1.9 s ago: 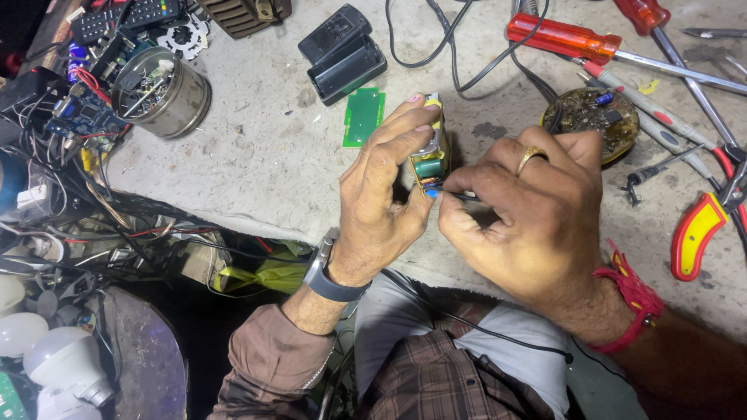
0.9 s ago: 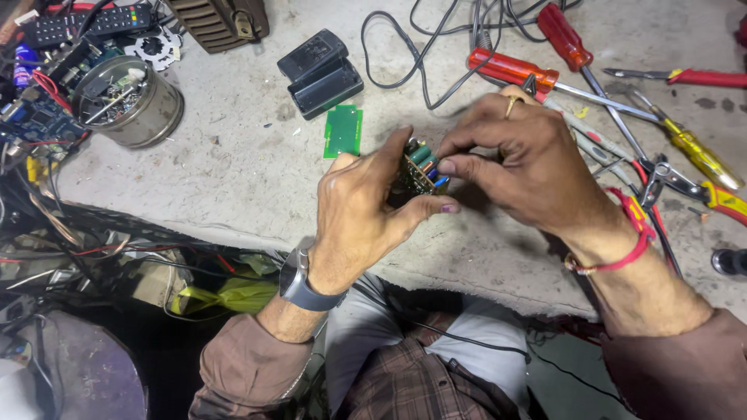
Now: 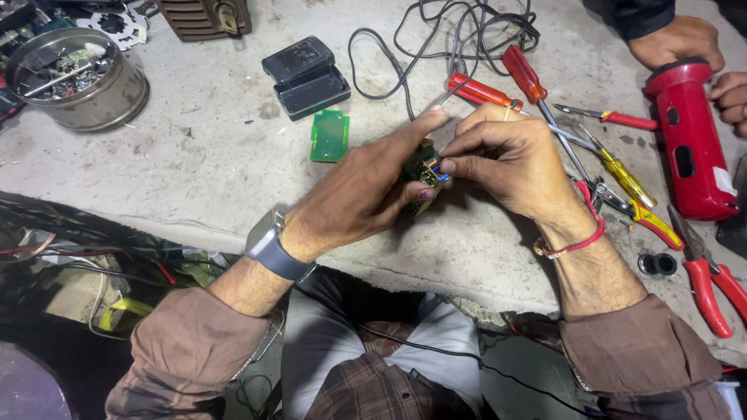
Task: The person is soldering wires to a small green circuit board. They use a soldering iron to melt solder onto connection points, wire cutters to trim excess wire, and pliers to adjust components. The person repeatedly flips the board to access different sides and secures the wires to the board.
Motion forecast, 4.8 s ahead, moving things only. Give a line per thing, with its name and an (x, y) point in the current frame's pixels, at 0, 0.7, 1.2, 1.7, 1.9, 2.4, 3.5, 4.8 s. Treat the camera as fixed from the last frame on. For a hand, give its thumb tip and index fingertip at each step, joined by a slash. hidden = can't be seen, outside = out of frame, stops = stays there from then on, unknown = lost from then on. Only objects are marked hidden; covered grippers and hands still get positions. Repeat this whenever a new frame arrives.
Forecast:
green circuit board with components: (423, 175) (421, 185) (429, 183) (410, 173) (414, 171) (403, 159) (413, 183) (397, 177)
small black solder wire spool: (657, 265) (657, 265) (657, 265) (657, 265) (657, 265) (657, 265) (512, 215) (503, 203)
left hand: (433, 193)/(439, 117) (438, 194)/(444, 151) (443, 184)/(440, 150) (434, 182)/(423, 142) (436, 181)/(429, 140) (429, 157)/(418, 127) (439, 179)/(426, 149) (422, 174)/(413, 148)
right hand: (444, 168)/(446, 154) (447, 159)/(473, 116) (561, 228)/(614, 203) outside (687, 406)/(657, 410) (730, 359)/(718, 376) (529, 242)/(524, 217) (505, 220)/(518, 197)

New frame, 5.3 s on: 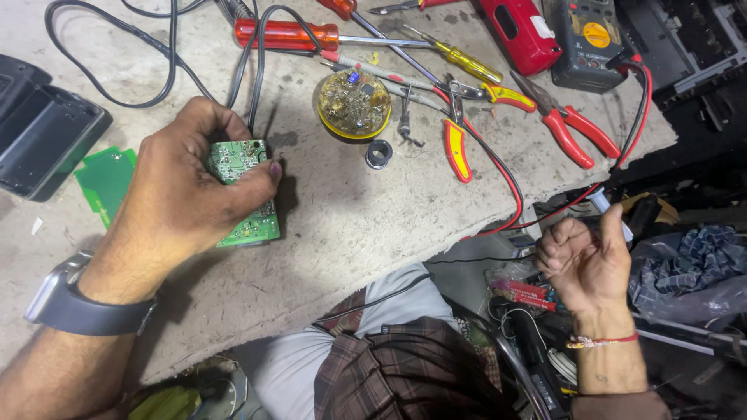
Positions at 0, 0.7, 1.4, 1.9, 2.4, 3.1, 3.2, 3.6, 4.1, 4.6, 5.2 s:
green circuit board with components: (244, 192) (247, 191) (247, 192) (246, 193) (249, 192) (251, 192) (252, 192) (256, 190) (258, 190) stops
soldering iron with pale blue handle: (602, 203) (708, 221) (578, 181) (575, 183) (573, 183) (571, 180) (571, 180) (568, 178) stops
right hand: (639, 204)/(568, 230) (738, 258)/(710, 251) (625, 191)/(603, 189) (620, 192)/(601, 191) (616, 194)/(593, 190) (614, 190)/(592, 186) (614, 190)/(592, 184) (612, 187)/(598, 181) (611, 186)/(596, 180) (608, 188)/(598, 176) (603, 186)/(595, 174)

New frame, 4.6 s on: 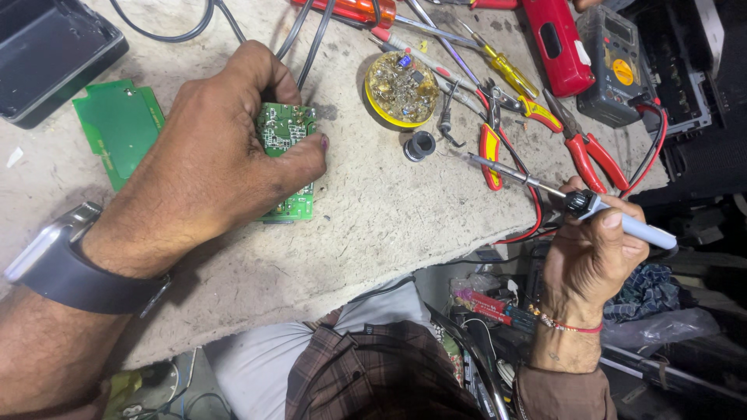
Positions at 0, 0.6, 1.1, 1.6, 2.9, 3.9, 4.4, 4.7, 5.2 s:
green circuit board with components: (287, 161) (289, 161) (300, 157) (302, 157) (278, 122) (298, 151) (300, 156) (292, 155) (282, 147)
soldering iron with pale blue handle: (574, 201) (573, 200) (627, 176) outside outside outside (548, 4) (549, 13) (565, 155)
left hand: (316, 148)/(284, 111) (319, 149)/(288, 111) (331, 143)/(297, 110) (332, 150)/(308, 110) (302, 147)/(277, 90) (299, 162)/(305, 129) (266, 167)/(333, 42) (264, 157)/(330, 23) (266, 176)/(293, 1)
right hand: (616, 218)/(605, 206) (613, 216)/(603, 203) (668, 197)/(637, 198) outside outside (581, 50)/(555, 71) (573, 81)/(548, 99) (570, 98)/(548, 114) (573, 234)/(555, 241)

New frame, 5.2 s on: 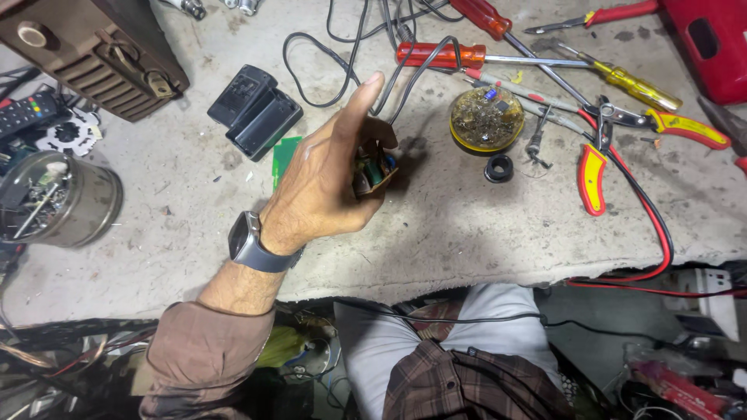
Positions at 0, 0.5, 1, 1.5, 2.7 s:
green circuit board with components: (373, 169) (377, 197) (327, 187) (374, 193) (403, 205)
soldering iron with pale blue handle: (702, 173) outside outside outside (665, 308)
left hand: (370, 192)/(371, 74) (376, 218)/(367, 100) (355, 211)/(337, 164) (389, 212)/(361, 109) (407, 205)/(377, 111)
right hand: outside/(746, 296) outside outside outside (423, 197)/(451, 159)

